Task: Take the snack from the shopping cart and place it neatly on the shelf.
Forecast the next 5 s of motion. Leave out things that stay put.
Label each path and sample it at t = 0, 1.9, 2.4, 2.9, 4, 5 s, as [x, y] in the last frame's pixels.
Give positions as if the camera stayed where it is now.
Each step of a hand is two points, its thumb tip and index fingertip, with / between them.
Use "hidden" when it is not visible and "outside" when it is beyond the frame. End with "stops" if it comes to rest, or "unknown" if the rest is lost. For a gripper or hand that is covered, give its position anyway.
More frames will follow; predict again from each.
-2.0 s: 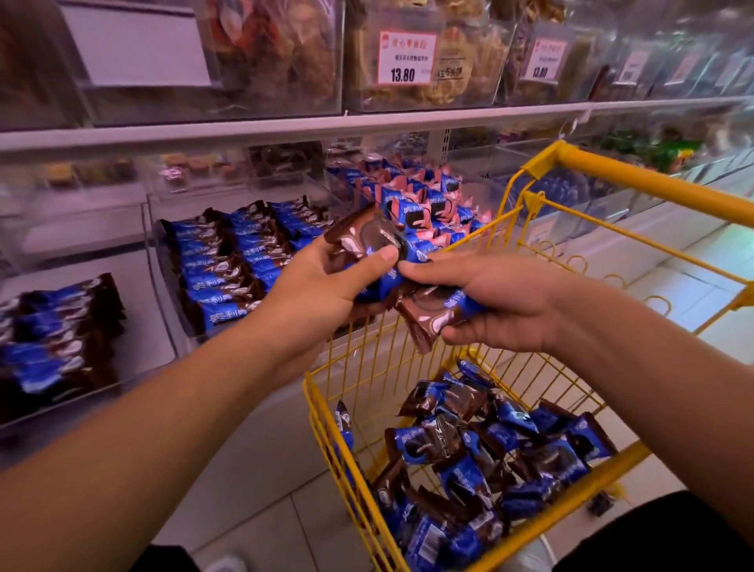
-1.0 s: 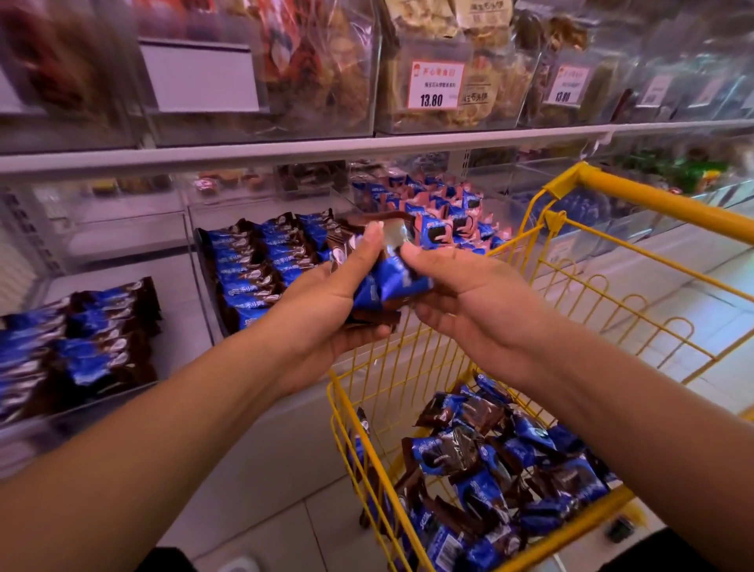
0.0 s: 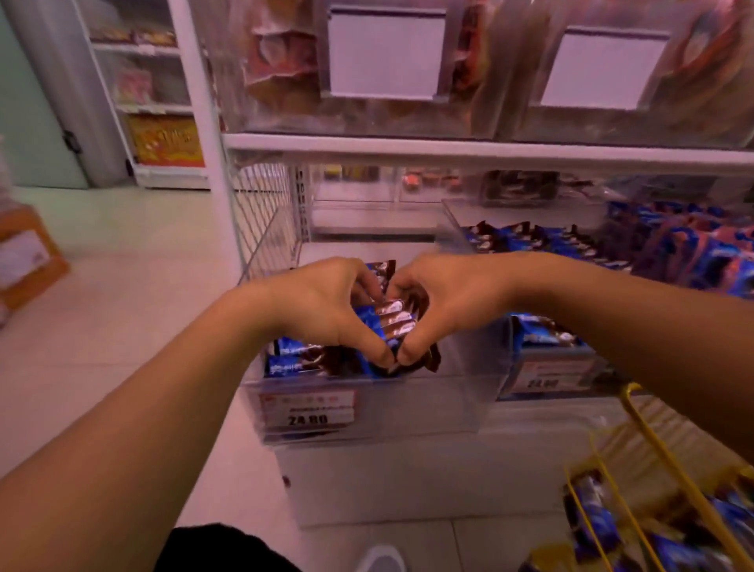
bunch of blue-brown snack packets: [391, 324] hidden hidden hidden [380, 351] [380, 351]
blue-brown snack packet: hidden hidden outside outside outside [392, 391]
blue-brown snack packet: hidden hidden [692, 520] outside [688, 355] [329, 267]
right hand: [398, 357]/[389, 323] outside outside outside outside/[751, 355] [392, 369]/[371, 363]

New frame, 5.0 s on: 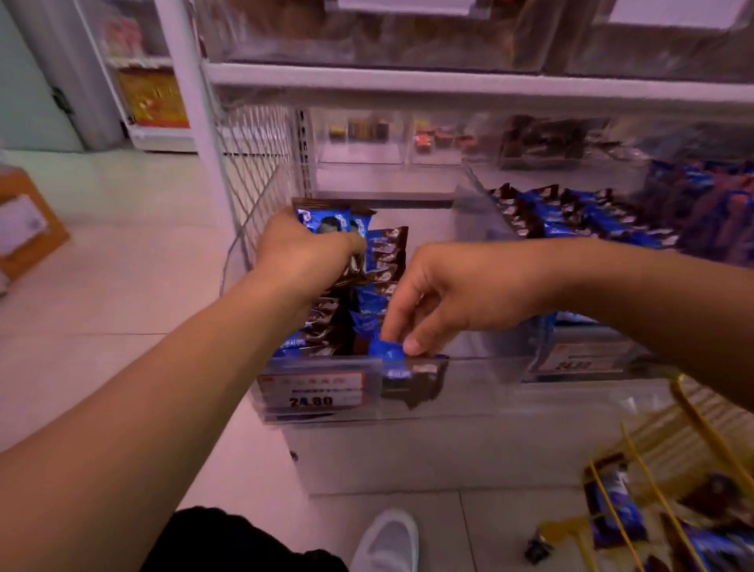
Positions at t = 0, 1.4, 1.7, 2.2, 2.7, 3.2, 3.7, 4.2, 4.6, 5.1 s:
blue-brown snack packet: [336, 233] [438, 237] [431, 254] stops
left hand: [364, 241]/[350, 228] [406, 290]/[378, 253] [403, 295]/[376, 258] [406, 284]/[377, 262] outside outside outside outside outside outside
right hand: [407, 349]/[385, 342] [432, 253]/[430, 212] [435, 270]/[419, 223] [443, 252]/[426, 216] outside outside outside outside outside outside

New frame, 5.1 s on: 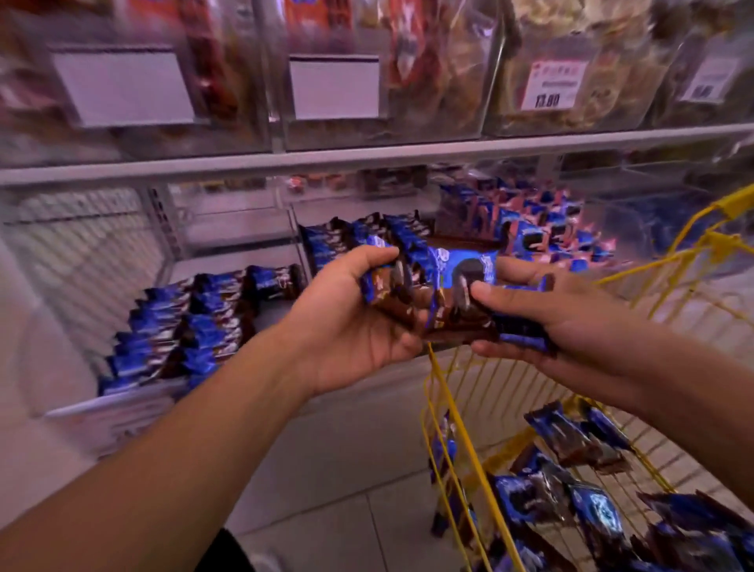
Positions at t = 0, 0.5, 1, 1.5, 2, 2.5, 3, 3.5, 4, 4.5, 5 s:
bunch of blue-brown snack packets: [448, 292] [484, 294] [486, 296] [474, 315] [457, 302] [465, 306] [312, 273] [248, 272] [271, 300] stops
left hand: [409, 260]/[437, 274] [504, 289]/[494, 281] [468, 271]/[472, 283] [481, 324]/[507, 309] [462, 287]/[464, 291] [505, 326]/[483, 276] [266, 182]/[353, 217] [216, 287]/[195, 270] [234, 325]/[217, 296] [239, 282]/[223, 293] [588, 484]/[581, 435]
right hand: [477, 291]/[452, 273] [517, 285]/[506, 283] [534, 297]/[503, 267] [503, 343]/[508, 215] [520, 286]/[512, 268] [499, 314]/[483, 297] [335, 304]/[296, 254] [257, 300]/[268, 261] [278, 323]/[264, 268] [272, 291]/[253, 236] [696, 549]/[678, 498]

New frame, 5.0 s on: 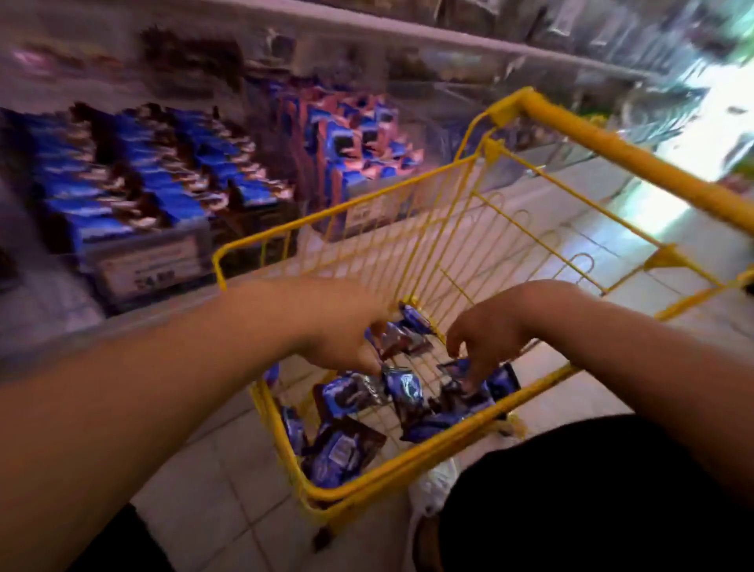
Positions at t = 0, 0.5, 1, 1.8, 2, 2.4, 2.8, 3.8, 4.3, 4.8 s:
bunch of blue-brown snack packets: hidden hidden hidden [417, 288] [387, 216] [206, 179] [228, 163] [225, 169] [235, 202] [200, 212]
left hand: [385, 367]/[385, 328] [390, 414]/[386, 369] [381, 400]/[385, 367] [409, 268]/[393, 281] [360, 189]/[362, 208] [129, 81]/[240, 162] [196, 150]/[231, 167] [187, 100]/[255, 194] [221, 187]/[278, 207] [229, 229]/[264, 216]
right hand: [461, 394]/[456, 361] [460, 400]/[457, 374] [492, 416]/[463, 378] [445, 304]/[425, 299] [439, 199]/[400, 202] [259, 137]/[215, 154] [274, 159]/[272, 117] [291, 149]/[271, 160] [291, 182]/[266, 163] [237, 209]/[242, 185]

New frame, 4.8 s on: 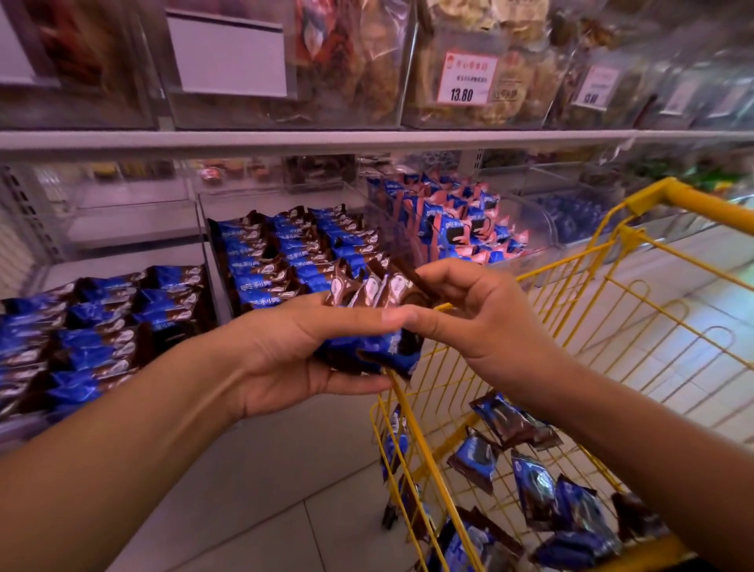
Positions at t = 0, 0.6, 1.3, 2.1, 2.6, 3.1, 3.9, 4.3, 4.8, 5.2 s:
bunch of blue-brown snack packets: [375, 321] [298, 309] [135, 288] [157, 333] [163, 346] stops
bunch of blue-brown snack packets: hidden hidden hidden hidden hidden hidden [449, 470] [451, 466] [454, 462] [448, 301]
left hand: [405, 341]/[413, 317] [291, 379]/[302, 258] [124, 276]/[101, 249] [109, 357]/[109, 311] [122, 281]/[102, 306] [521, 469]/[506, 437] [480, 491]/[462, 469] unknown
right hand: [400, 317]/[399, 292] [317, 364]/[272, 270] [148, 312]/[153, 267] [167, 360]/[179, 314] [131, 306]/[134, 281] [548, 450]/[525, 417] [543, 486]/[519, 432] [503, 458]/[448, 407] [506, 474]/[482, 449] [525, 313]/[481, 302]

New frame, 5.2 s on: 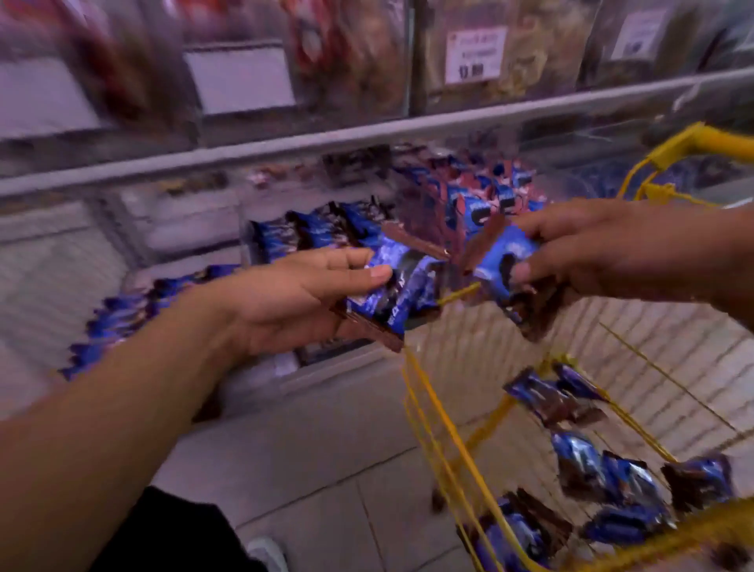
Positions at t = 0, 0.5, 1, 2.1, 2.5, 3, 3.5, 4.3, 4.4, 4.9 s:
bunch of blue-brown snack packets: [442, 281] [206, 266] [213, 259] [179, 244] [158, 240] [169, 242] [170, 260] [173, 300] [196, 322] [227, 345]
left hand: [401, 287]/[425, 284] [178, 252]/[219, 254] [168, 235]/[246, 278] [159, 233]/[205, 222] [136, 211]/[169, 210] [130, 225]/[162, 224] [104, 235]/[177, 238] [130, 260]/[131, 271] [172, 332]/[156, 334] [170, 392]/[164, 376]
right hand: [518, 289]/[479, 281] [184, 250]/[181, 248] [207, 234]/[209, 233] [188, 206]/[185, 239] [156, 228]/[155, 233] [159, 238]/[144, 229] [137, 285]/[149, 229] [165, 331]/[160, 294] [195, 347]/[178, 315] [220, 360]/[203, 335]

